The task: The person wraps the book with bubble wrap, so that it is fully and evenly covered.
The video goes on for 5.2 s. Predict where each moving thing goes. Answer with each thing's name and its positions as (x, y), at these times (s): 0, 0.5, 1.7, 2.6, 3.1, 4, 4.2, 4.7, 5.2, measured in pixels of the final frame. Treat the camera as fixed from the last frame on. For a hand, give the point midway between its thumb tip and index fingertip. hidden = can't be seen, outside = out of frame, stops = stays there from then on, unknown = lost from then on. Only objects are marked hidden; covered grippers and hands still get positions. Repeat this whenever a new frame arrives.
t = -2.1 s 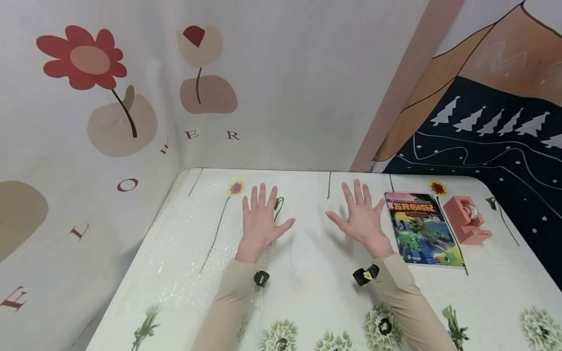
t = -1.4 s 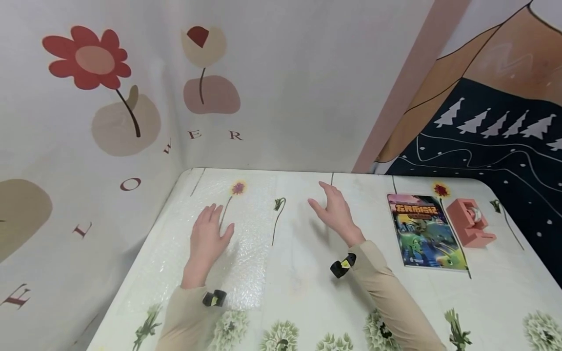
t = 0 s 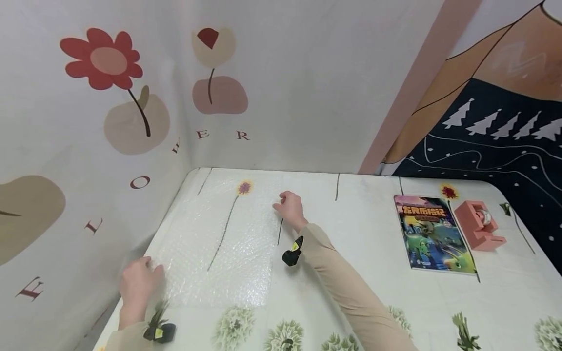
clear bubble wrap sheet: (220, 239) (221, 239) (222, 239) (242, 245) (262, 247) (305, 242) (314, 241) (324, 245) (328, 246)
left hand: (143, 265) (143, 264) (143, 263) (162, 252) (184, 244) (225, 229) (235, 226) (253, 224) (260, 226)
right hand: (269, 201) (271, 205) (270, 194) (302, 198) (329, 209) (377, 230) (386, 234) (398, 237) (401, 240)

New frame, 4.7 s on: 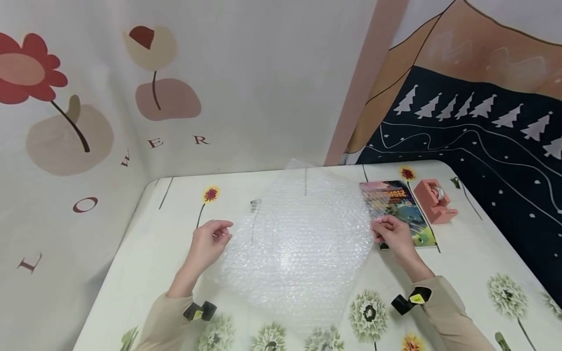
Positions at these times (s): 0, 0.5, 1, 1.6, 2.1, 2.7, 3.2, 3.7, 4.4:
left hand: (222, 232) (230, 233) (232, 233) (232, 237) (244, 232) (301, 230) (349, 243) (379, 245) (379, 242)
right hand: (366, 223) (370, 225) (368, 226) (369, 233) (377, 229) (403, 226) (419, 229) (424, 232) (424, 230)

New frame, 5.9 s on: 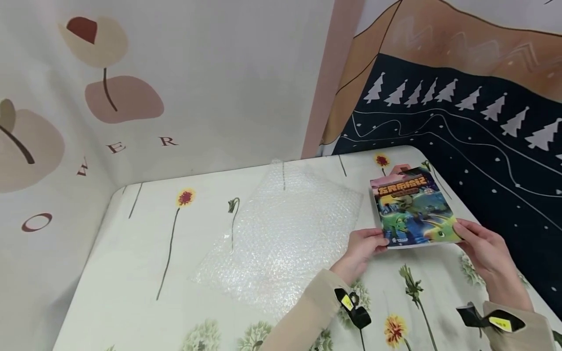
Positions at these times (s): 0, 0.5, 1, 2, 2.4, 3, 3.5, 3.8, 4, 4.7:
colorful paperback book: (414, 207) (407, 207) (378, 200) (311, 208) (296, 219) (292, 224) (291, 227) stops
left hand: (380, 240) (372, 236) (343, 229) (277, 240) (262, 250) (258, 255) (255, 257) (256, 259) (258, 259) (264, 230)

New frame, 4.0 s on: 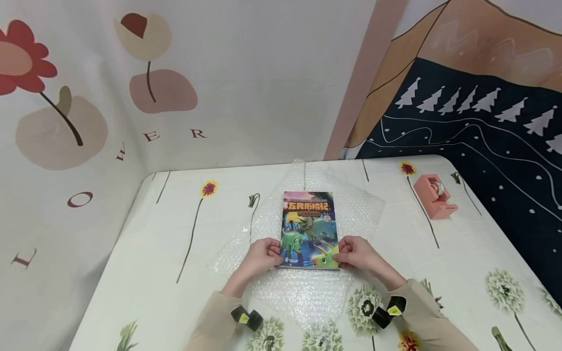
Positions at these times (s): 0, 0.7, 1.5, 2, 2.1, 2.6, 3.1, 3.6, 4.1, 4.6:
clear bubble wrap sheet: (301, 239) (301, 239) (300, 238) (301, 231) stops
left hand: (274, 255) (282, 227) (287, 231) (287, 230) (287, 229) (289, 233) stops
right hand: (328, 256) (322, 280) (308, 322) (305, 273) (306, 262) (304, 239) (305, 238) (309, 238) (311, 231) (306, 184)

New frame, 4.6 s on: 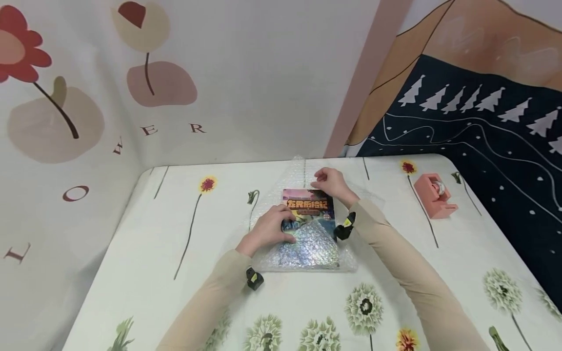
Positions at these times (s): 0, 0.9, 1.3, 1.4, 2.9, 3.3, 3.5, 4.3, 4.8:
right hand: (306, 181) (306, 165) (306, 165) (305, 168) (302, 214) (304, 221) (304, 222) (327, 194) (370, 191)

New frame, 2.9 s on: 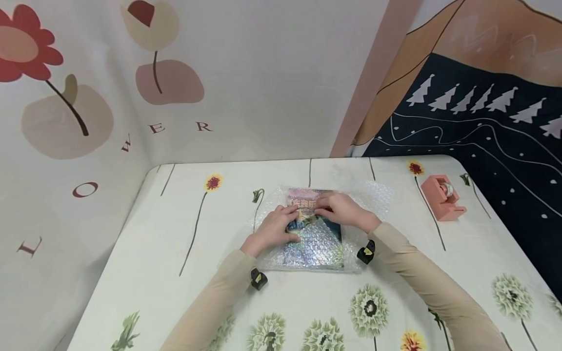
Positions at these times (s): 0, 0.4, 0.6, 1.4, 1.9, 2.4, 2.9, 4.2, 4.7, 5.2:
right hand: (307, 213) (308, 221) (308, 221) (332, 194) (375, 192) (356, 189) (325, 184) (299, 192) (305, 209) (306, 220)

